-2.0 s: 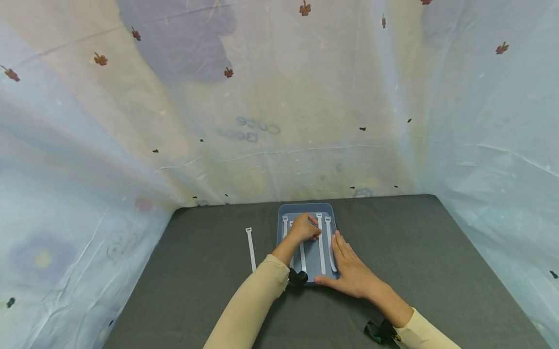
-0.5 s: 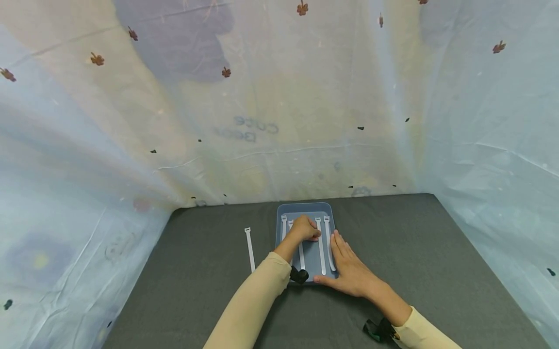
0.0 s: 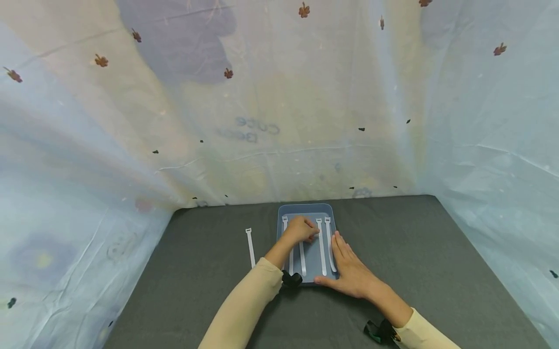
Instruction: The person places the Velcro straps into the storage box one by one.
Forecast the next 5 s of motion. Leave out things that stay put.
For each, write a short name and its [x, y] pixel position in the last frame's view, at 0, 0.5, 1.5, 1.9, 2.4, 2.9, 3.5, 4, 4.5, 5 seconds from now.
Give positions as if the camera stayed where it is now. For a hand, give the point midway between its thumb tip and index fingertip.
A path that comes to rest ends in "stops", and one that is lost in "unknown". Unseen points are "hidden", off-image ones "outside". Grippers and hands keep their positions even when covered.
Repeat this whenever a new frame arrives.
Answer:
left hand: [314, 232] [299, 226] [262, 230] [248, 232] [243, 239] [245, 241] [246, 243] [246, 243] [250, 241] [254, 234]

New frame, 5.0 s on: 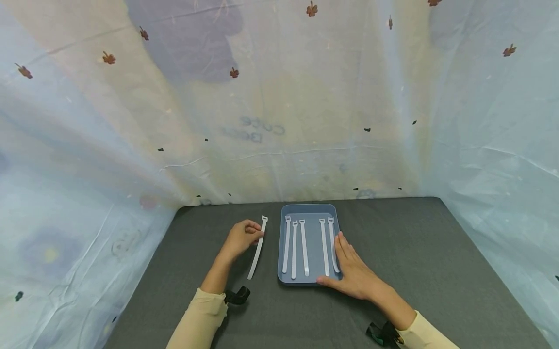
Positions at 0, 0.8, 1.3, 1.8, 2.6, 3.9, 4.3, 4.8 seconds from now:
white Velcro strap: [259, 248] [279, 232] [304, 236] [317, 245] [316, 241] [317, 247] stops
left hand: [258, 233] [276, 221] [302, 224] [314, 231] [312, 225] [310, 229] stops

